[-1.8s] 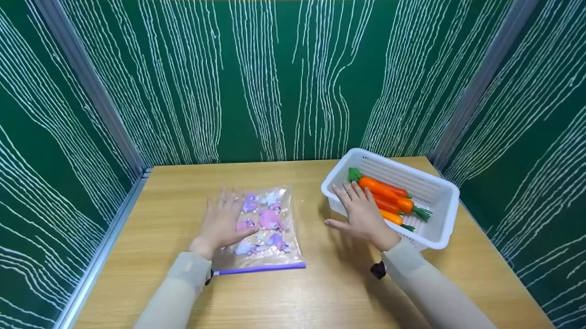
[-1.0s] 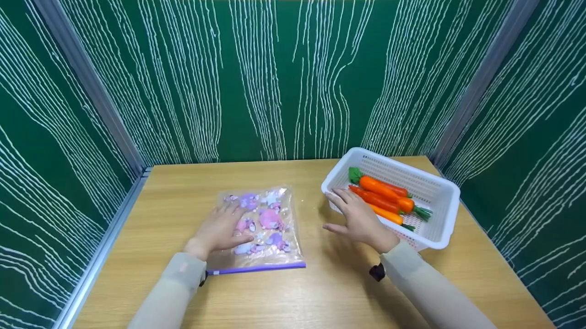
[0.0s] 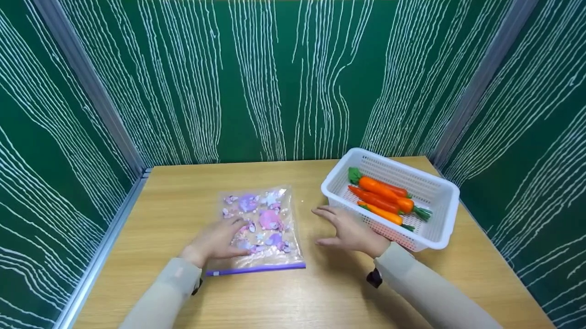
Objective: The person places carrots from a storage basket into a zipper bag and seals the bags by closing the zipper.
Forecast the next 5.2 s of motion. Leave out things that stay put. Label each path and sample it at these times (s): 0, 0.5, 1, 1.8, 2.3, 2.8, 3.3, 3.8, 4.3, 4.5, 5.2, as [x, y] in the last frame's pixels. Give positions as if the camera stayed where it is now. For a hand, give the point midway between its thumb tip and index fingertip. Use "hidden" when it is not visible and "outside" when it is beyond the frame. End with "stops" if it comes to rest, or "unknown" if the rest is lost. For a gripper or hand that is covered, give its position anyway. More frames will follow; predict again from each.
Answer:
clear patterned zipper bag with purple zipper: [258, 228] [258, 228] [258, 228] [258, 228] [257, 227] [258, 223] [259, 223] [259, 221] [259, 215] stops
left hand: [262, 234] [264, 244] [265, 248] [261, 258] [259, 255] [264, 255] [264, 252] [266, 243] [270, 237] [271, 236] [281, 228]
right hand: [326, 224] [321, 236] [318, 245] [314, 255] [313, 255] [312, 251] [312, 251] [312, 241] [313, 229] [313, 226] [307, 224]

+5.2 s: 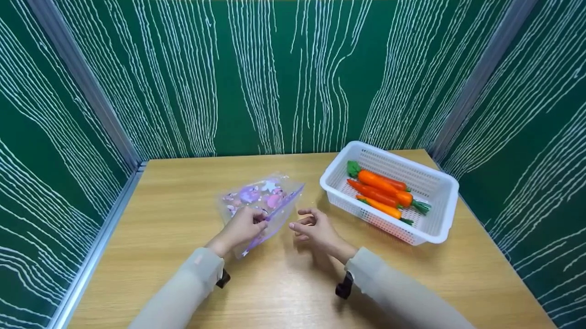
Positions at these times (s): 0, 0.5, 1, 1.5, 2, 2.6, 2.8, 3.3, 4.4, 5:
clear patterned zipper bag with purple zipper: [260, 207] [261, 208] [263, 211] [261, 213] [260, 214] [265, 215] [266, 215] [270, 209] [265, 219] [263, 219]
left hand: [280, 223] [284, 221] [286, 223] [286, 222] [289, 219] [278, 203] [280, 200] [275, 197] [287, 207] [285, 207]
right hand: [306, 218] [299, 217] [300, 217] [300, 220] [299, 220] [303, 224] [307, 225] [313, 226] [312, 228] [315, 218]

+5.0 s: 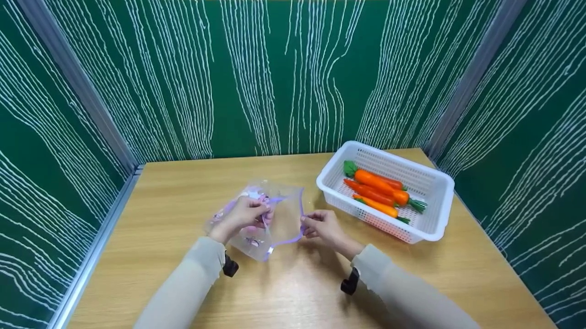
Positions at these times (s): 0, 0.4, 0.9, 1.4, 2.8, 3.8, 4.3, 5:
right hand: [312, 218] [319, 209] [331, 200] [351, 189] [384, 193] [400, 209] stops

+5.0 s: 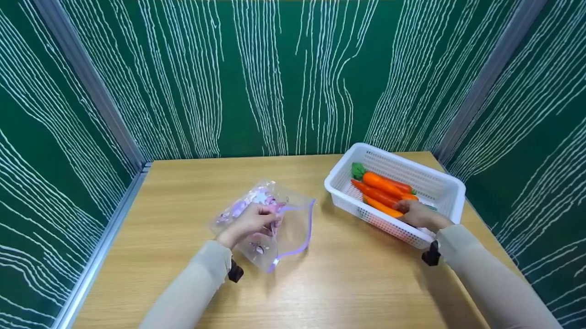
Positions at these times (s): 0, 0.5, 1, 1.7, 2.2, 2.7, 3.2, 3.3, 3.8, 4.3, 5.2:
orange carrot with green leaves: [385, 208] [387, 207] [389, 200] [385, 193] [377, 190] [366, 192] [357, 198] [355, 200] [348, 206] [340, 213] [320, 224]
left hand: [292, 218] [291, 219] [291, 217] [290, 214] [291, 213] [290, 210] [290, 208] [290, 208] [290, 209] [291, 209] [294, 207]
right hand: [405, 212] [406, 209] [407, 201] [400, 194] [393, 191] [382, 195] [374, 201] [373, 203] [367, 208] [359, 215] [341, 226]

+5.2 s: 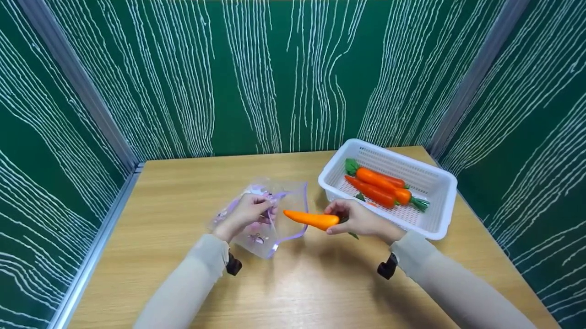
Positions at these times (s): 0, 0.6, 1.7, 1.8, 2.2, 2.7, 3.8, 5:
orange carrot with green leaves: [313, 219] [303, 228] [288, 227] [286, 227] [280, 229] [272, 233] [267, 233] [267, 233]
left hand: [289, 203] [291, 204] [296, 205] stops
right hand: [336, 221] [325, 224] [315, 219] [314, 220] [308, 225] [299, 230] [318, 208] [359, 188]

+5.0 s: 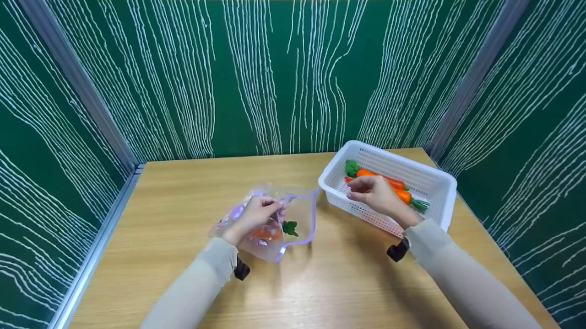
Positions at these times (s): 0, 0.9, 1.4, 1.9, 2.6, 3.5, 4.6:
orange carrot with green leaves: [376, 217] [376, 217] [376, 217] [376, 217] [376, 217] hidden [383, 186]
right hand: [359, 189] [376, 195] [383, 197] [390, 202] [396, 210] unknown

